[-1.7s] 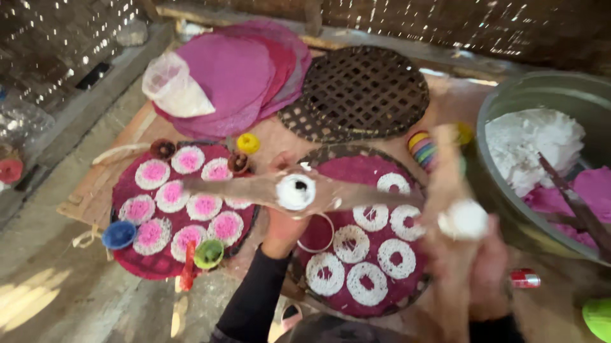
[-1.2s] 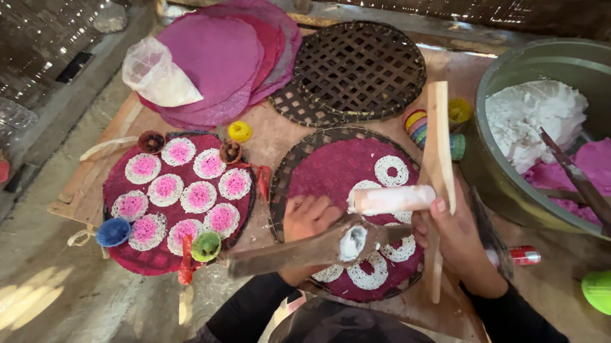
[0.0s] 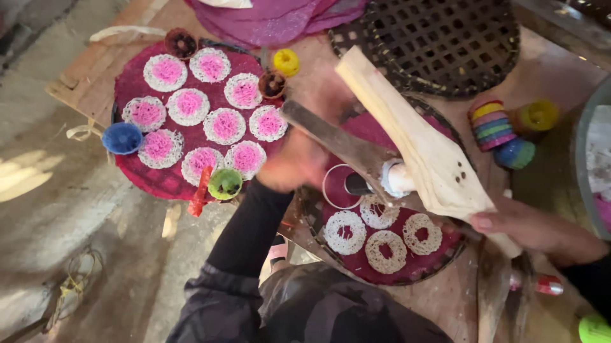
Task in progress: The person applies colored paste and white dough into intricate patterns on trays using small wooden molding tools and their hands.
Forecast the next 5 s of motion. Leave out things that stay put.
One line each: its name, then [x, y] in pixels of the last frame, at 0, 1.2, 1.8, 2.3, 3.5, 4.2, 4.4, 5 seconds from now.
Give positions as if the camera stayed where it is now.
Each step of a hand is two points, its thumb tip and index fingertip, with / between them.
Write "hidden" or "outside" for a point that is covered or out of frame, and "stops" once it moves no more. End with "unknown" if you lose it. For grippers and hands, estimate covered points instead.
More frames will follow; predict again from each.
dark wooden press handle with dough barrel: [382, 177] [351, 188] [343, 190] [337, 177] [305, 150] [299, 175] [302, 173] [390, 150]
light wooden press plunger: [439, 176] [391, 182] [379, 182] [376, 177] [338, 135] [312, 142] [317, 140] [434, 148]
thin white ring mold: [343, 187] [343, 187] [343, 187] [343, 187] [343, 187] [372, 148] [373, 148] [373, 155]
left hand: [329, 177]/[347, 79] [251, 122]/[285, 125] [258, 125]/[280, 138] [264, 114]/[283, 133] [346, 163]/[336, 130] [322, 169]/[312, 141] [327, 167]/[318, 141] [406, 156]/[407, 119]
right hand: [467, 216]/[448, 199] [435, 201]/[424, 204] [414, 200]/[410, 213] [398, 195]/[412, 201] [391, 164]/[370, 171] [357, 155]/[373, 119] [362, 161]/[377, 120] [465, 188]/[442, 172]

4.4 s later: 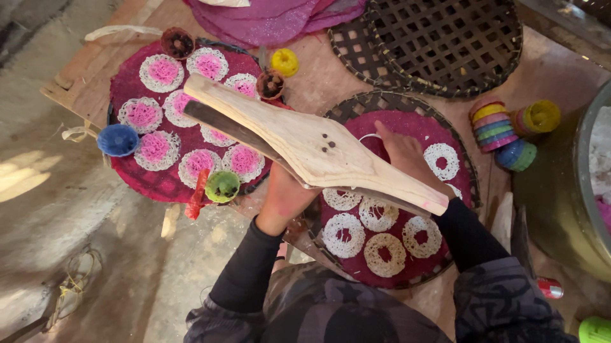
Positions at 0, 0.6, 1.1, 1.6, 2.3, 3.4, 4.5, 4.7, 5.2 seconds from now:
dark wooden press handle with dough barrel: [307, 181] [397, 158] [405, 160] [384, 165] [383, 155] [331, 148] [270, 154] [278, 152] [271, 151]
light wooden press plunger: [322, 148] [439, 154] [440, 149] [414, 153] [414, 148] [330, 118] [266, 129] [267, 126] [259, 127]
thin white ring mold: [376, 152] [396, 143] [410, 136] stops
left hand: [333, 175]/[322, 148] [413, 164]/[413, 126] [310, 62]/[367, 85] [305, 77]/[329, 103] [314, 83]/[329, 105] [360, 138]/[346, 112] [305, 148]/[286, 123] [307, 146]/[287, 121] [301, 148]/[281, 123]
right hand: [366, 167]/[380, 124] [472, 195]/[447, 177] [456, 168]/[447, 191] [423, 171]/[435, 184] [423, 168]/[446, 174] [390, 174]/[392, 145] [469, 128]/[475, 116] [468, 131]/[468, 128] [424, 246]/[419, 249]

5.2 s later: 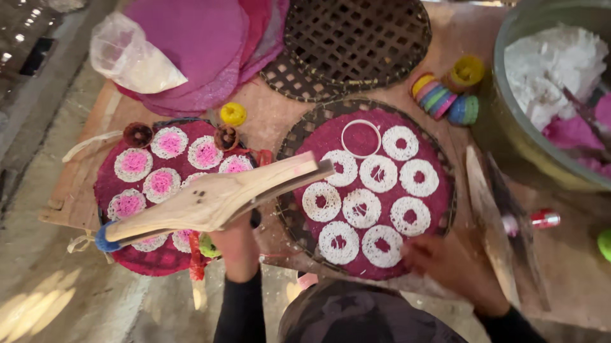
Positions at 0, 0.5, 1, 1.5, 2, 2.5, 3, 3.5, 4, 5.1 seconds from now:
dark wooden press handle with dough barrel: [224, 217] [387, 242] [506, 276] [557, 251] [521, 86] [435, 79] [350, 218] [393, 248] [387, 257] [407, 228]
light wooden press plunger: [205, 202] [418, 260] [536, 300] [594, 275] [550, 95] [458, 93] [368, 206] [428, 244] [489, 285] [532, 207]
thin white ring mold: [361, 138] [361, 138] [361, 138] [341, 149] [302, 199] [321, 216] [353, 224] stops
woven tray with red cloth and white dough rings: [366, 191] [366, 191] [365, 199] [359, 200] [362, 204] [367, 211] [384, 211] stops
left hand: [250, 204]/[226, 190] [376, 259]/[383, 230] [322, 128]/[308, 121] [283, 135]/[282, 146] [261, 259]/[265, 250] [315, 281]/[314, 281] [361, 232]/[332, 188] [379, 247]/[388, 231] [370, 288]/[370, 252] [409, 246]/[410, 214]
right hand: [404, 243]/[403, 246] [397, 307]/[399, 292] [421, 301]/[429, 287] [461, 274]/[478, 259] [466, 152]/[478, 132] [432, 146]/[436, 140] [414, 257]/[408, 227] [439, 144]/[431, 129] [459, 247]/[480, 233] outside

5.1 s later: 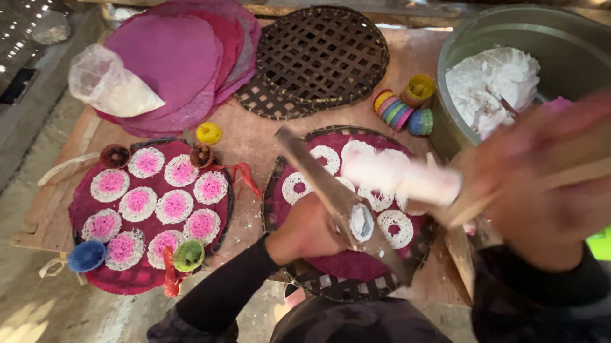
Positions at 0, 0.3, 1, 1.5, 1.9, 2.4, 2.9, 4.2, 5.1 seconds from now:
dark wooden press handle with dough barrel: [358, 223] [338, 227] [267, 239] [275, 239] [278, 235] [312, 211] [334, 203] [305, 218] [373, 157]
light wooden press plunger: [458, 195] [426, 148] [302, 163] [303, 169] [300, 169] [294, 163] [298, 157] [280, 161] [324, 122]
long dough knife: [511, 110] [511, 110] [511, 110] [511, 110] [511, 110] [511, 110] [511, 110] [541, 95] [473, 167]
left hand: [360, 240]/[361, 209] [367, 236]/[364, 209] [294, 203]/[282, 190] [281, 212]/[285, 192] [283, 209]/[287, 190] [314, 197]/[289, 175] [322, 177]/[302, 165] [294, 197]/[272, 182] [371, 157]/[364, 129]
right hand: [531, 144]/[544, 140] [512, 102]/[503, 109] [357, 246]/[358, 232] [354, 248]/[352, 230] [369, 237]/[364, 231] [415, 232]/[415, 223] [386, 196]/[378, 183] [513, 96]/[512, 96] [474, 182]/[465, 164]

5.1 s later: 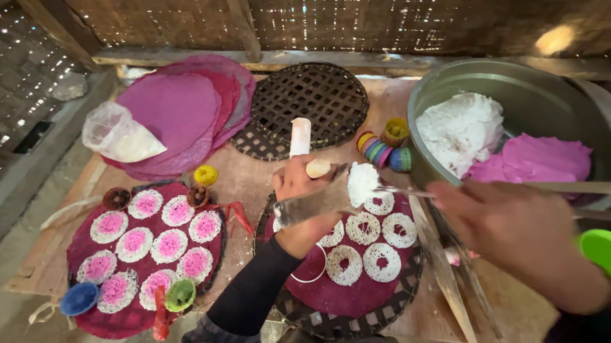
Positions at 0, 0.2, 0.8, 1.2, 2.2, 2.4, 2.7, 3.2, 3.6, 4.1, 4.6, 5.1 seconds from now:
dark wooden press handle with dough barrel: [351, 191] [342, 191] [335, 197] [314, 176] [216, 204] [254, 203] [247, 195] [317, 260] [319, 272] [278, 256] [272, 269] [283, 272]
light wooden press plunger: [304, 162] [290, 163] [279, 168] [266, 152] [322, 209] [362, 243] [398, 258] [401, 244] [342, 261] [303, 234] [294, 253] [303, 255]
long dough knife: [439, 195] [404, 210] [443, 225] [428, 222] [488, 150] [501, 166] stops
left hand: [350, 191]/[340, 166] [339, 188]/[332, 176] [335, 186]/[327, 169] [321, 168]/[302, 158] [341, 176]/[316, 157] [339, 180]/[316, 155] [296, 207]/[282, 179] [341, 269]/[334, 243] [351, 283]/[339, 258] [156, 235]/[215, 185] [196, 241]/[219, 249] [211, 243]/[231, 251]
right hand: [443, 209]/[434, 192] [402, 228]/[375, 198] [438, 234]/[425, 212] [453, 241]/[446, 215] [462, 139]/[468, 128] [400, 170]/[408, 150] [402, 219]/[395, 187] [394, 275]/[403, 204] [357, 304]/[348, 227] [360, 232]/[365, 249] [344, 252]/[366, 266] [349, 253]/[382, 271]

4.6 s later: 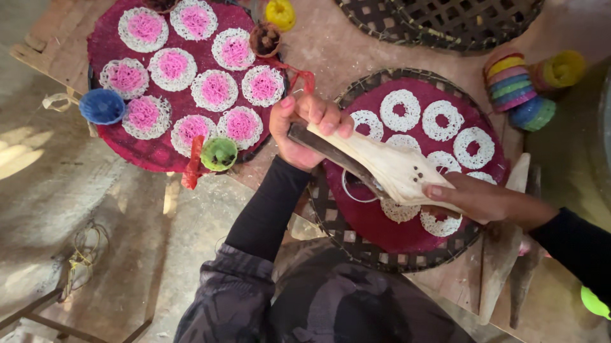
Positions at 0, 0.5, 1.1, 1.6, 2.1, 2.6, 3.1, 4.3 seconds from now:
dark wooden press handle with dough barrel: [370, 179] [380, 187] [368, 175] [397, 174] outside outside outside outside
light wooden press plunger: [406, 174] [415, 181] [397, 173] [432, 170] [540, 42] outside outside outside
thin white ring mold: [362, 182] [362, 182] [362, 182] [362, 182] [362, 182] [362, 182] [378, 170] [364, 34]
left hand: [286, 100]/[311, 124] [297, 110]/[317, 131] [279, 99]/[299, 123] [300, 87]/[345, 94] [344, 156]/[333, 154] [322, 200]/[315, 184] [320, 177]/[314, 167] [333, 160]/[325, 143]
right hand: [427, 188]/[431, 208] [435, 193]/[452, 223] [409, 189]/[425, 196] [452, 186]/[472, 208] [527, 97]/[526, 90] [461, 15]/outside [376, 200]/[396, 145] [441, 105]/[464, 63]

